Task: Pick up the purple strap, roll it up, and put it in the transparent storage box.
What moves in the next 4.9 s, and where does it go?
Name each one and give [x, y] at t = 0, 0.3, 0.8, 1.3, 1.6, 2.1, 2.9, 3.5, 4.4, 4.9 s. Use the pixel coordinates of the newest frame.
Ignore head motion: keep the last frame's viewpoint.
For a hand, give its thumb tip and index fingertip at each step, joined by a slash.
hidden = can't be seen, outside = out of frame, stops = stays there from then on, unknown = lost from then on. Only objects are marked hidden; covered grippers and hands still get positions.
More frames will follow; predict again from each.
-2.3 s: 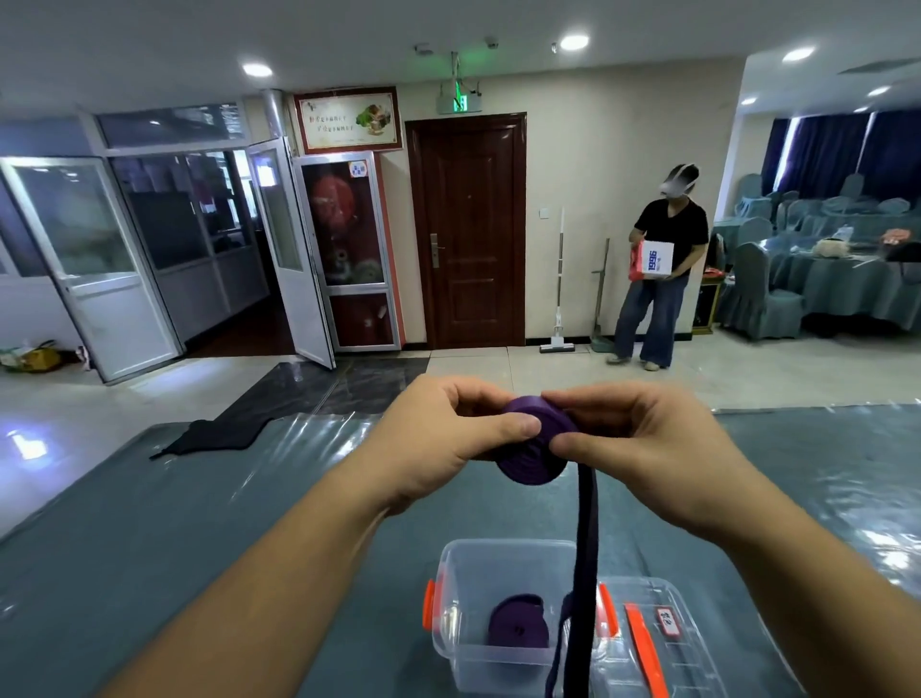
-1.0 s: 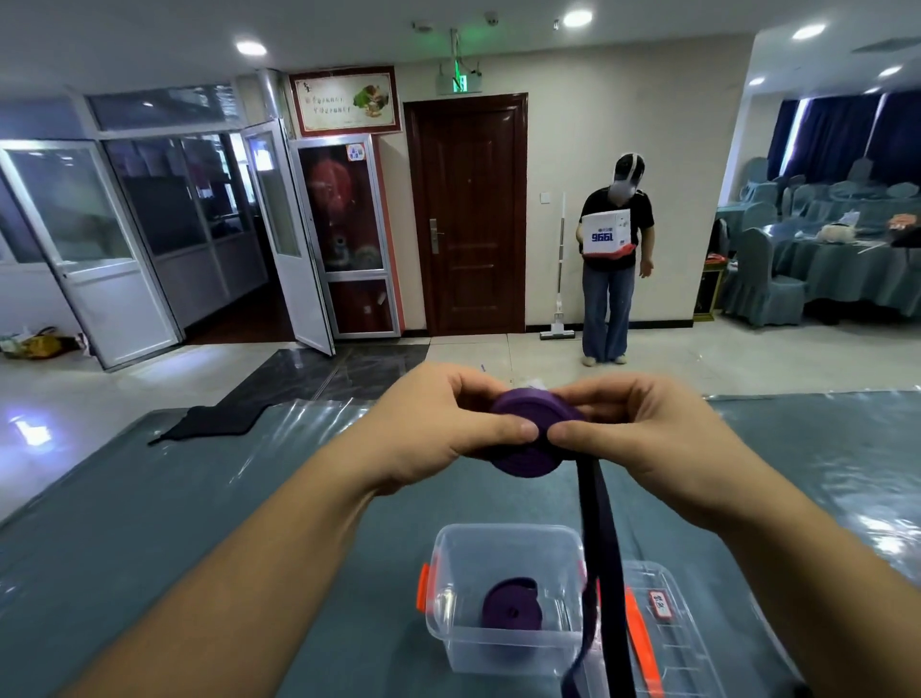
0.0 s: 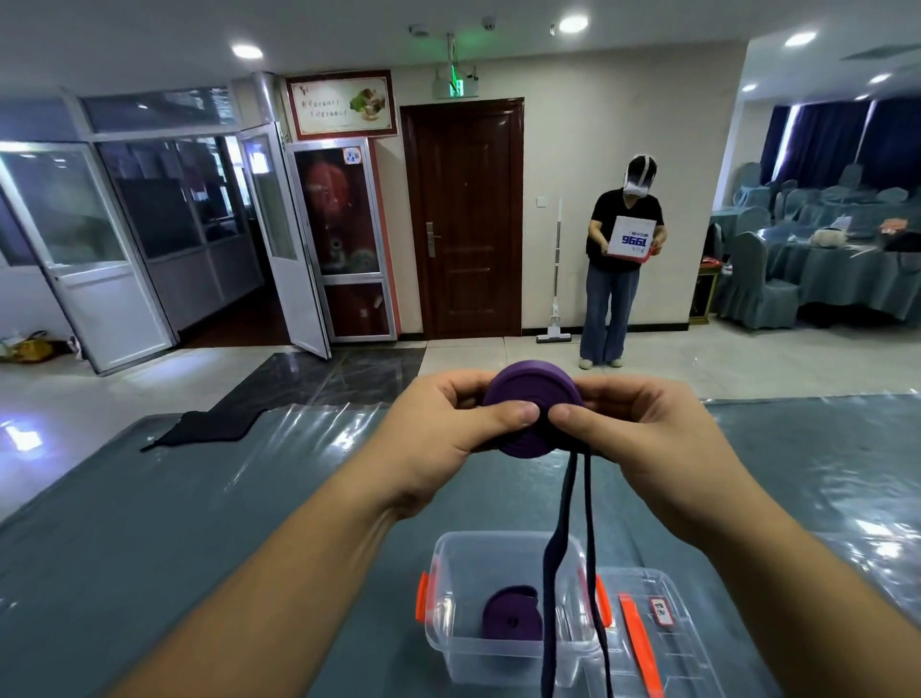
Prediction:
purple strap: [532, 410] [524, 441] [519, 436] [525, 411] [534, 420] [528, 439] [529, 456] [531, 411] [523, 422] [526, 434]
left hand: [533, 417]/[532, 390] [531, 407]/[532, 393] [519, 413]/[526, 396] [519, 414]/[520, 387] [511, 438]/[524, 417] [520, 421]/[527, 412] [525, 456]/[532, 428] [521, 415]/[526, 386] [521, 404]/[526, 384] [522, 420]/[524, 402]
right hand: [563, 419]/[544, 385] [549, 445]/[533, 419] [548, 435]/[529, 409] [559, 424]/[537, 389] [566, 433]/[540, 407] [556, 448]/[537, 419] [549, 447]/[527, 427] [566, 417]/[544, 383] [553, 428]/[538, 402] [558, 445]/[540, 416]

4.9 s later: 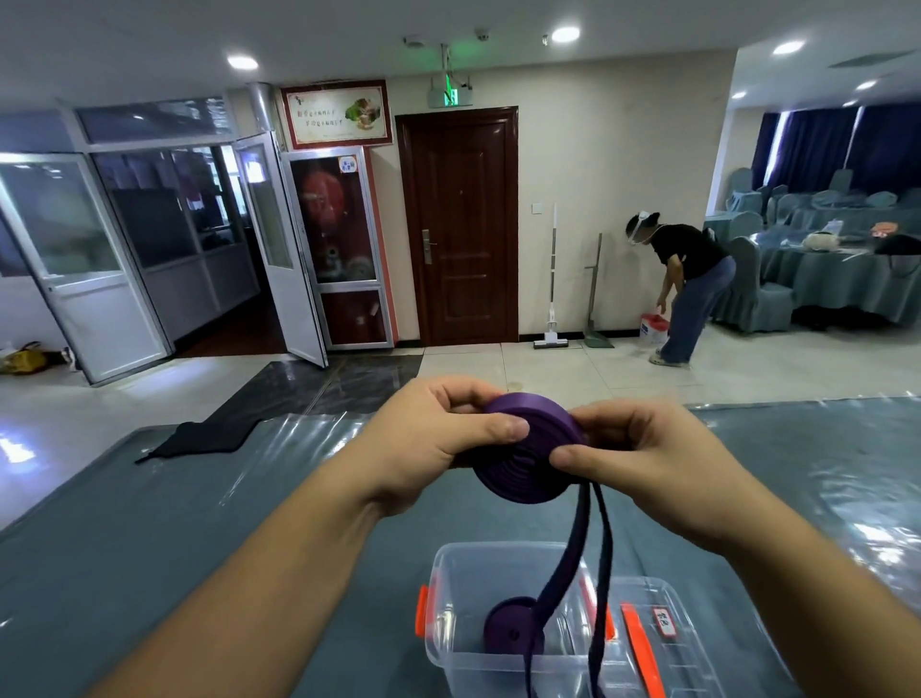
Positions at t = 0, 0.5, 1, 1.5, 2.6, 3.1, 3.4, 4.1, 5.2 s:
purple strap: [527, 448] [533, 443] [531, 443] [524, 454] [547, 446] [535, 433] [533, 430] [543, 455] [537, 463]
left hand: [522, 434]/[524, 415] [514, 435]/[518, 415] [519, 442]/[526, 413] [528, 432]/[528, 405] [529, 420]/[540, 412] [523, 421]/[528, 403] [524, 426]/[530, 403] [537, 447]/[543, 420] [533, 468]/[546, 427]
right hand: [560, 459]/[540, 429] [572, 451]/[549, 420] [573, 453]/[547, 426] [561, 453]/[537, 428] [581, 430]/[554, 407] [580, 428]/[554, 403] [575, 422]/[552, 399] [578, 443]/[556, 422] [578, 436]/[552, 428]

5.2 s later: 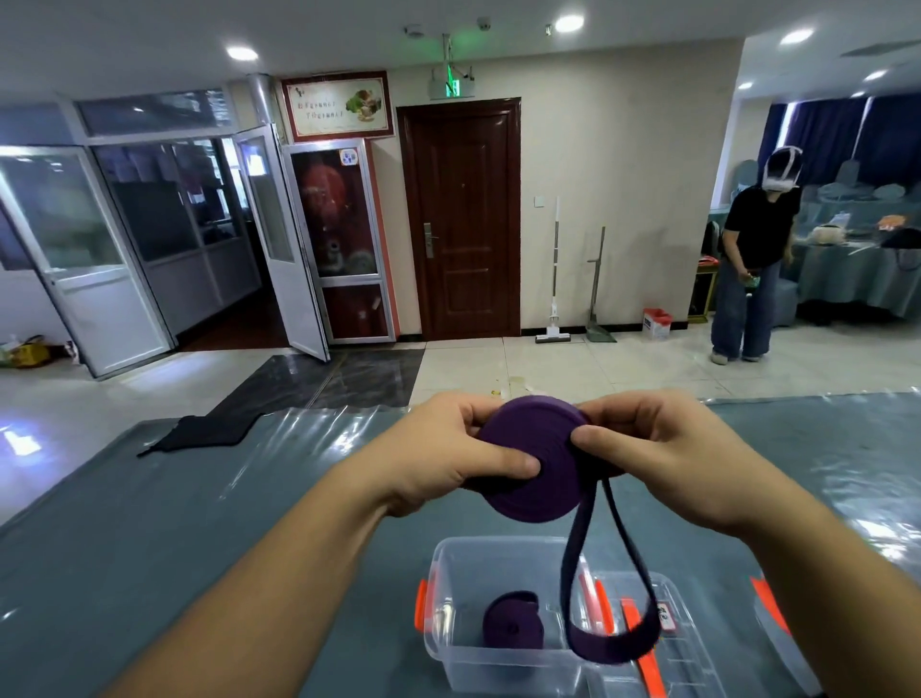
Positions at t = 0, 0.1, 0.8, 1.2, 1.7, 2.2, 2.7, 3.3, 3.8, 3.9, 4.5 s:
purple strap: [535, 459] [530, 441] [534, 433] [531, 420] [529, 411] [531, 411] [530, 417] [537, 400] [537, 401] [540, 403] [544, 404]
left hand: [531, 464]/[545, 423] [529, 449]/[536, 407] [534, 440]/[536, 406] [533, 421]/[530, 398] [531, 417]/[527, 390] [531, 417]/[526, 392] [531, 423]/[528, 394] [536, 407]/[530, 379] [536, 405]/[532, 383] stops
right hand: [577, 432]/[550, 424] [575, 417]/[551, 410] [579, 429]/[554, 412] [582, 423]/[554, 407] [580, 413]/[551, 400] [587, 408]/[559, 401] [581, 412]/[554, 395] [593, 397]/[567, 386] [603, 390]/[574, 385] [608, 394]/[577, 386] [608, 400]/[577, 392]

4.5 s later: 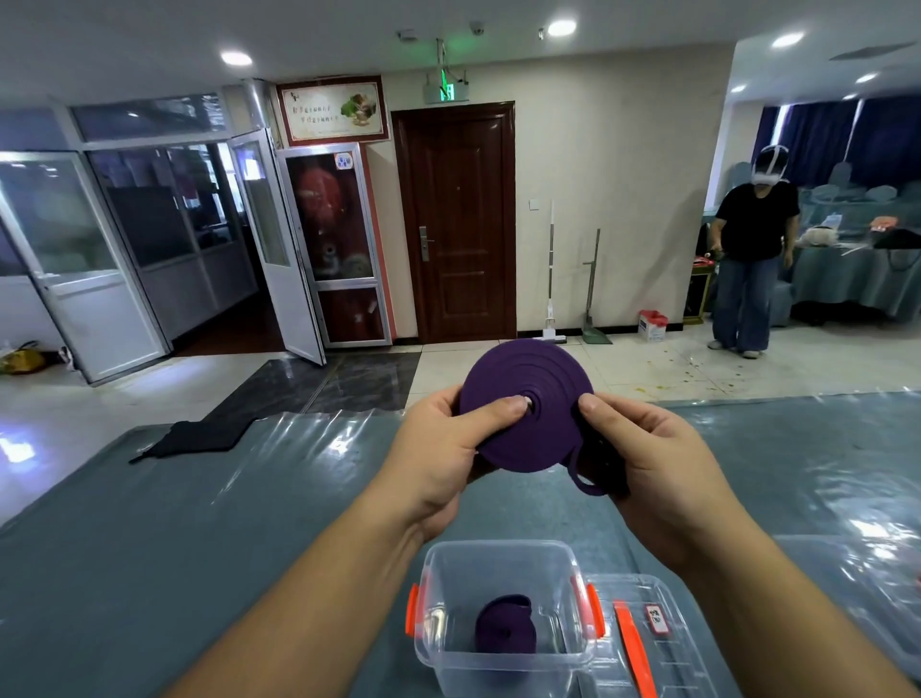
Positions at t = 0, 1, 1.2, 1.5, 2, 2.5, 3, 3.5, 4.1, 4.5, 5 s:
purple strap: [527, 406] [534, 409] [534, 411] [533, 414] [531, 421] [540, 449] [544, 532] [508, 574] [508, 619] [506, 635] [509, 631]
left hand: [523, 406]/[520, 387] [530, 404]/[524, 392] [532, 408]/[524, 397] [524, 409]/[517, 387] [524, 412]/[501, 367] [535, 441]/[508, 405] [535, 523]/[522, 493] [494, 571]/[490, 557] [499, 612]/[484, 605] [496, 627]/[469, 617] [495, 622]/[479, 615]
right hand: [588, 402]/[560, 394] [591, 407]/[587, 389] [581, 421]/[584, 388] [583, 414]/[589, 387] [576, 423]/[580, 388] [574, 465]/[586, 424] [580, 535]/[575, 494] [534, 573]/[528, 546] [528, 614]/[528, 596] [524, 625]/[526, 610] [528, 615]/[525, 598]

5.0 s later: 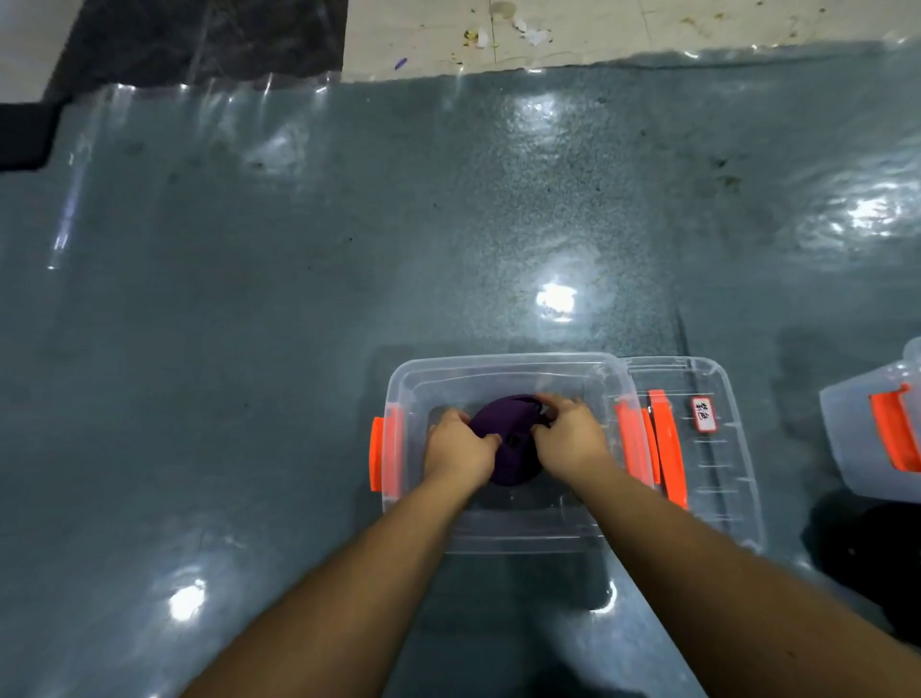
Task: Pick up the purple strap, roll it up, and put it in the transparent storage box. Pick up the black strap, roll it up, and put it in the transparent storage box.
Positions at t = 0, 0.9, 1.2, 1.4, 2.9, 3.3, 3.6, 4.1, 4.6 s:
purple strap: [511, 439] [511, 436] [511, 436] [511, 437] [528, 447] stops
black strap: [871, 554] [871, 554] [871, 554] [871, 554] [871, 554] [871, 554] [871, 554] [864, 558] [834, 551]
left hand: [495, 435]/[472, 425] [494, 429]/[456, 419] [492, 429]/[477, 426] [490, 433]/[478, 428] outside outside outside outside outside/[884, 545]
right hand: [540, 429]/[534, 399] [537, 424]/[546, 421] [543, 426]/[537, 419] [546, 427]/[541, 417] outside outside outside outside outside

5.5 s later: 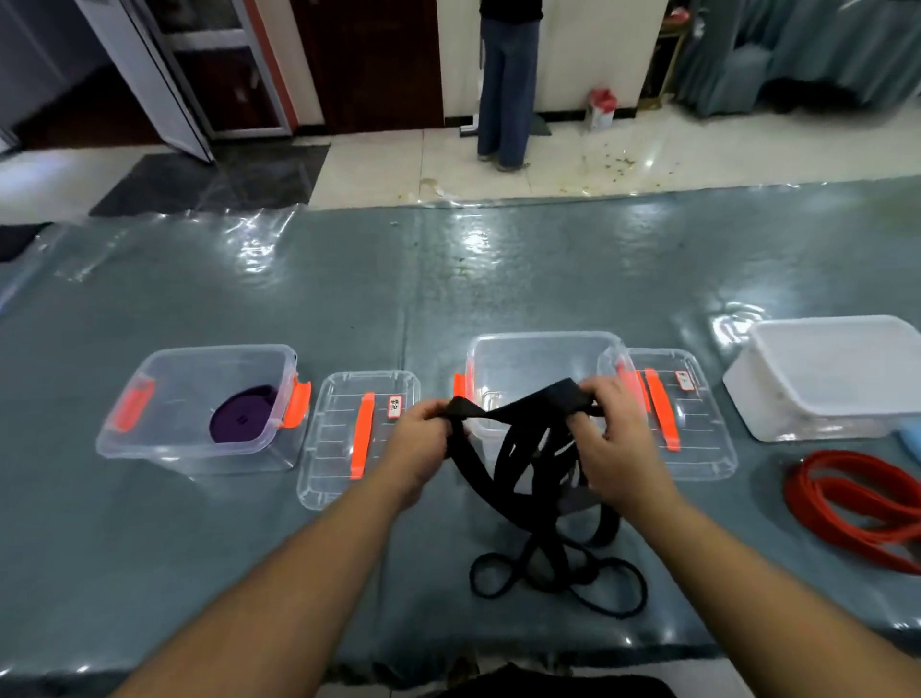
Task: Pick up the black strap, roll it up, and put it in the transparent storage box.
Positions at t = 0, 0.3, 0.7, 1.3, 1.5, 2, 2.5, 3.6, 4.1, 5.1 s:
black strap: [540, 475] [541, 476] [541, 494] [568, 484] [579, 458] [608, 454] [585, 459] [633, 452] [589, 447] [580, 451]
left hand: [446, 438]/[468, 421] [437, 428]/[452, 437] [479, 449]/[482, 433] [543, 411]/[548, 388] [518, 366]/[552, 338] [551, 401]/[580, 362] [577, 313]/[608, 277] [618, 479]/[627, 423] [577, 416]/[577, 400] [625, 281]/[613, 280]
right hand: [569, 407]/[563, 401] [569, 411]/[564, 388] [586, 412]/[590, 398] [614, 346]/[614, 332] [636, 304]/[635, 288] [607, 285]/[600, 267] [589, 388]/[580, 348] [694, 318]/[699, 320] [660, 389]/[677, 393] [628, 461]/[627, 422]

